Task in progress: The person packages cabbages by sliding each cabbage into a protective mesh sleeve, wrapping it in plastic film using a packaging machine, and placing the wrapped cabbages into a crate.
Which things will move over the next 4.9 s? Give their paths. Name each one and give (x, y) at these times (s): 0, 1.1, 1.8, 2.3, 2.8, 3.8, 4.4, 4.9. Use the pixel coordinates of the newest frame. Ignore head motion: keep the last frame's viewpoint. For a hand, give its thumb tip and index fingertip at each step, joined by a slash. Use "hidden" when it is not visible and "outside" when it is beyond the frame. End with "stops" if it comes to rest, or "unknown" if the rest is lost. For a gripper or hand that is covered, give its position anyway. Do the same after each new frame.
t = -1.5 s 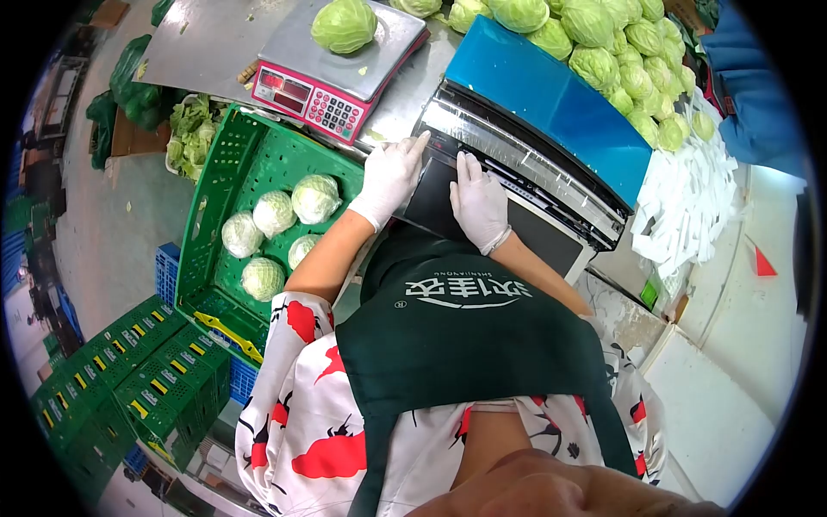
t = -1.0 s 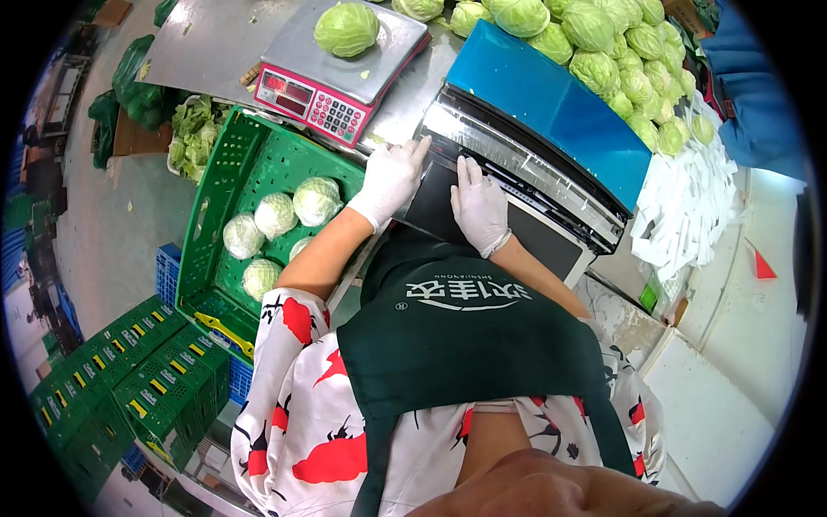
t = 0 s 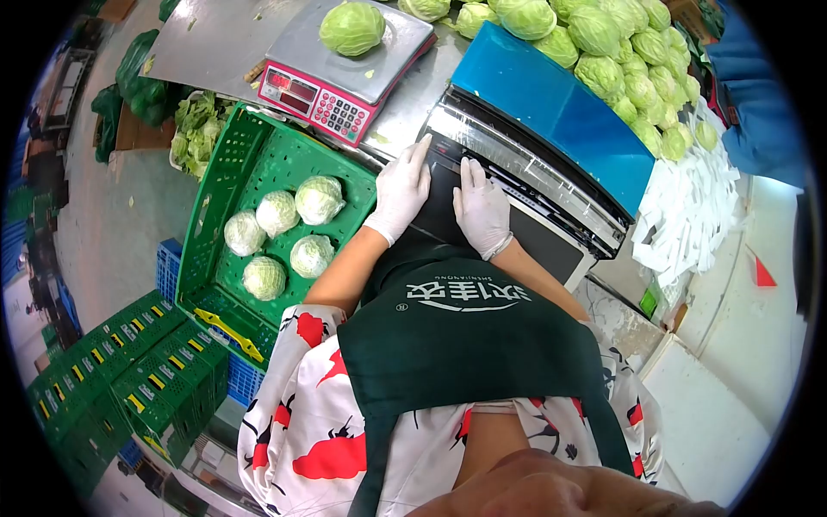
left hand: (424, 167)/(427, 137) (414, 166)/(430, 138) (416, 158)/(431, 140) (406, 171)/(414, 155) (422, 178)/(432, 159) (418, 171)/(420, 166) (387, 180)/(397, 162) (326, 105)/(311, 82)
right hand: (459, 189)/(468, 159) (460, 191)/(468, 161) (462, 193)/(468, 164) (463, 193)/(468, 164) (462, 194)/(469, 165) (463, 193)/(470, 165) (465, 191)/(471, 165) (489, 209)/(491, 188)

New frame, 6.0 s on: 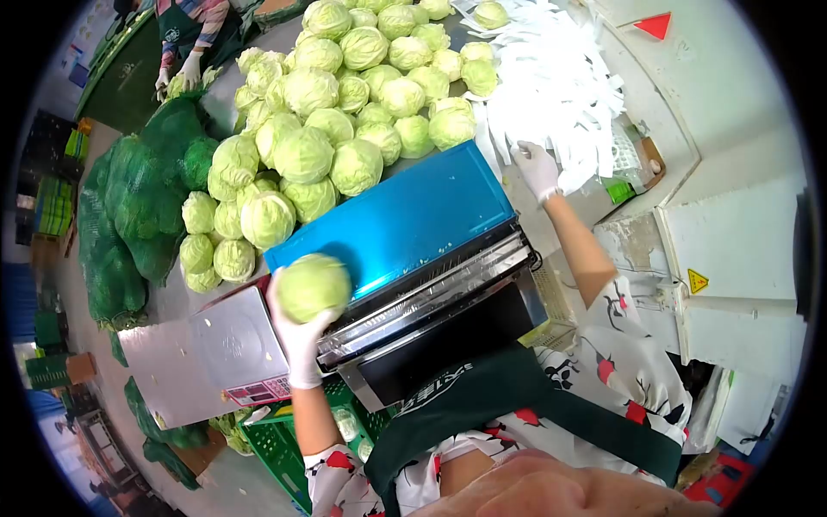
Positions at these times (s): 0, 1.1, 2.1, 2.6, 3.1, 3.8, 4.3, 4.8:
green cabbage: (314, 288) (385, 252) (385, 252) (385, 252) (385, 252) (379, 257) (390, 250) (393, 242)
green cabbage: (267, 220) (211, 294) (232, 338) stops
white foam mesh sleeve: hidden (577, 178) (432, 315) (434, 353) (467, 352) (370, 228) (384, 241) (393, 242)
left hand: (327, 307)/(282, 273) (219, 292)/(200, 300) (350, 396)/(356, 386) (405, 415)/(424, 415) (396, 429)/(393, 407) (326, 250)/(353, 234) (340, 238)/(344, 213) (349, 341)/(309, 332)
right hand: (513, 153)/(519, 148) (608, 138)/(590, 125) (365, 348)/(355, 331) (419, 365)/(395, 370) (466, 331)/(453, 322) (389, 220)/(389, 217) (387, 267)/(405, 216) (466, 270)/(485, 244)

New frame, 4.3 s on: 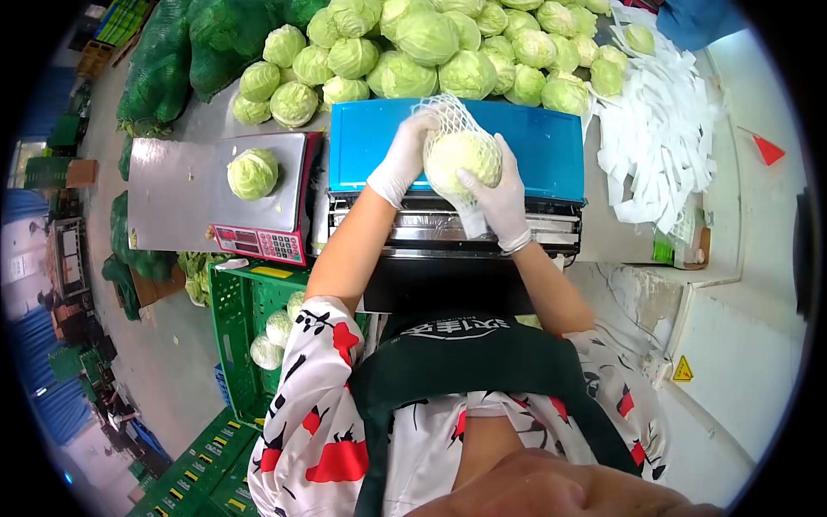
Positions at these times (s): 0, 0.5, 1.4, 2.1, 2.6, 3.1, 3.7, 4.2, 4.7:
green cabbage: (463, 163) (468, 158) (458, 155) (444, 310) (450, 318) (447, 354) (317, 347) hidden hidden
green cabbage: (252, 173) (252, 173) (252, 173) (252, 173) (252, 173) (252, 173) (252, 173) (252, 173) (325, 149)
white foam mesh sleeve: (460, 153) (468, 158) (458, 153) (444, 310) (450, 318) (447, 354) (317, 347) hidden hidden
clear plastic film sheet: hidden hidden (456, 209) (437, 288) (443, 321) (448, 351) (318, 346) hidden hidden
left hand: (430, 122)/(442, 104) (374, 227)/(341, 197) (452, 174)/(440, 130) (416, 303)/(434, 308) (392, 326)/(401, 321) (431, 308)/(433, 283) (288, 330)/(311, 324) (275, 198)/(221, 191) (346, 167)/(301, 131)
right hand: (462, 170)/(499, 138) (519, 222)/(548, 210) (473, 165)/(475, 132) (457, 291)/(436, 299) (499, 322)/(493, 334) (432, 337)/(420, 330) (467, 291)/(463, 278) (485, 249)/(481, 237) (628, 152)/(636, 148)

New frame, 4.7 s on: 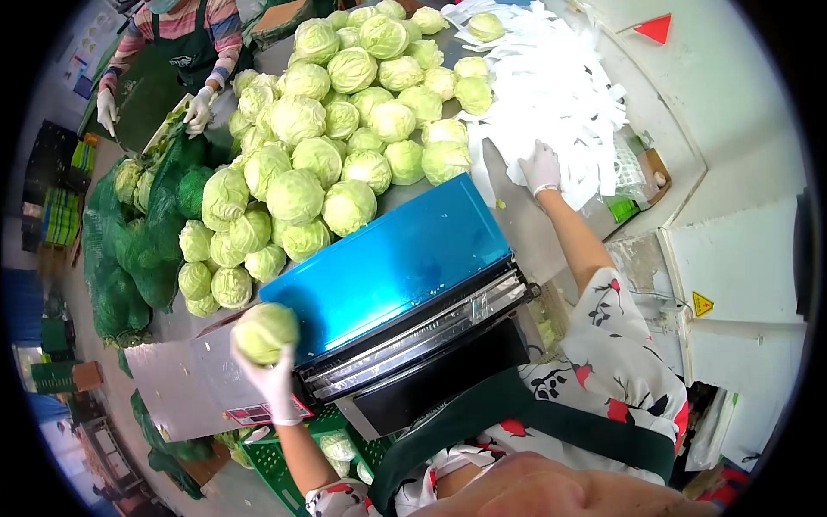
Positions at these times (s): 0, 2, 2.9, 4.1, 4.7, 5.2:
green cabbage: (266, 333) (332, 376) (374, 314) (384, 305) (377, 296) (440, 401)
white foam mesh sleeve: hidden (425, 400) (356, 284) (381, 300) (376, 291) (439, 400)
clear plastic film sheet: hidden hidden hidden (419, 346) (405, 319) (431, 372)
left hand: (288, 345)/(240, 331) (415, 422)/(429, 396) (328, 292)/(344, 274) (357, 412)/(361, 403) (383, 331)/(349, 275) (423, 418)/(431, 404)
right hand: (530, 154)/(535, 144) (434, 377)/(420, 398) (356, 252)/(358, 242) (484, 355)/(476, 347) (398, 321)/(379, 257) (451, 404)/(452, 407)

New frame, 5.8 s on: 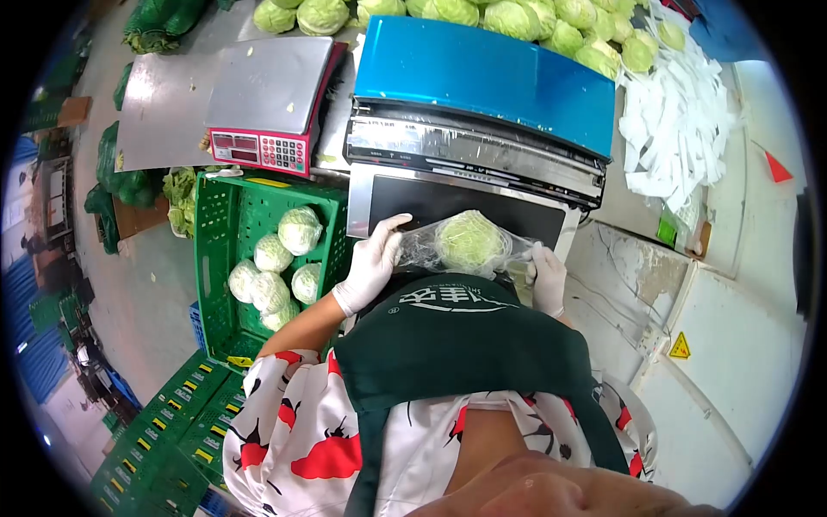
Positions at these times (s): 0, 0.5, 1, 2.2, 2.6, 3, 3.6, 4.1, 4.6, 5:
green cabbage: (469, 242) (491, 273) (400, 222) (247, 211) stops
green cabbage: outside outside outside (265, 16) (249, 75) (229, 81) (252, 72) stops
white foam mesh sleeve: (469, 242) (491, 273) (400, 222) (247, 211) stops
clear plastic film sheet: (465, 246) (495, 273) (405, 220) (247, 211) stops
left hand: (403, 237)/(410, 223) (458, 240)/(470, 224) (350, 199)/(380, 194) (285, 21)/(232, 14) (276, 86)/(212, 80) (303, 87)/(231, 67) (274, 76)/(210, 68) (276, 75)/(230, 65) stops
right hand: (529, 253)/(519, 262) (464, 271)/(455, 256) (513, 178)/(515, 157) (505, 114)/(493, 111) (466, 128)/(454, 126) (470, 168)/(459, 163) (479, 169)/(470, 162) (436, 132)/(430, 126) (464, 129)/(462, 123) (619, 63)/(617, 62)

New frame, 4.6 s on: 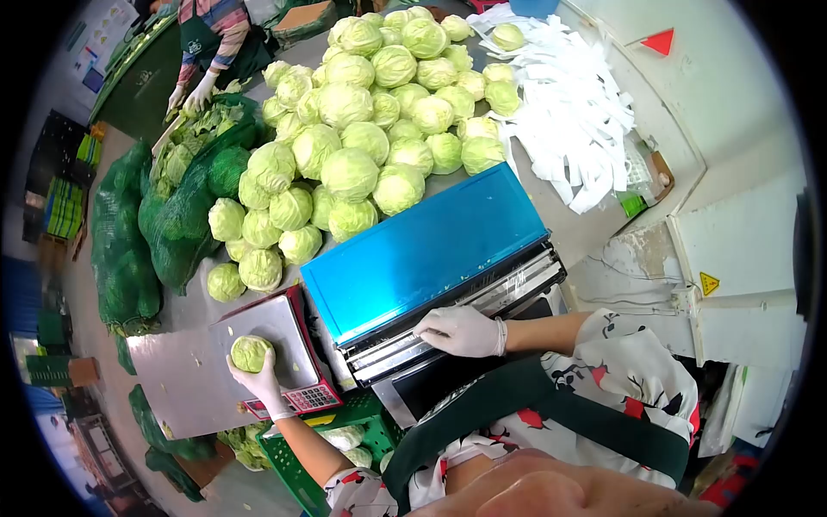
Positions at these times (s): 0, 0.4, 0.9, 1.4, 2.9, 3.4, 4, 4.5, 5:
green cabbage: (251, 354) (252, 354) (248, 355) (245, 357) (425, 252) (438, 249) (446, 251) stops
green cabbage: (271, 167) (271, 167) (271, 167) (271, 167) (287, 248) (391, 283) (389, 288) (390, 281) (390, 281)
white foam mesh sleeve: hidden hidden hidden hidden hidden hidden hidden (511, 152) (510, 293)
left hand: (268, 350)/(227, 353) (267, 351)/(227, 354) (270, 352)/(227, 357) (265, 352)/(230, 357) (284, 255)/(272, 235) (412, 310)/(359, 264) (418, 316)/(348, 277) (389, 315)/(361, 299) (485, 321)/(487, 299)
right hand: (427, 336)/(423, 331) (496, 158)/(494, 154) (425, 192)/(424, 185) (402, 246)/(398, 240) (433, 267)/(428, 227) (446, 262)/(453, 217) (476, 234)/(478, 206) (519, 180)/(524, 182) (519, 280)/(514, 271)

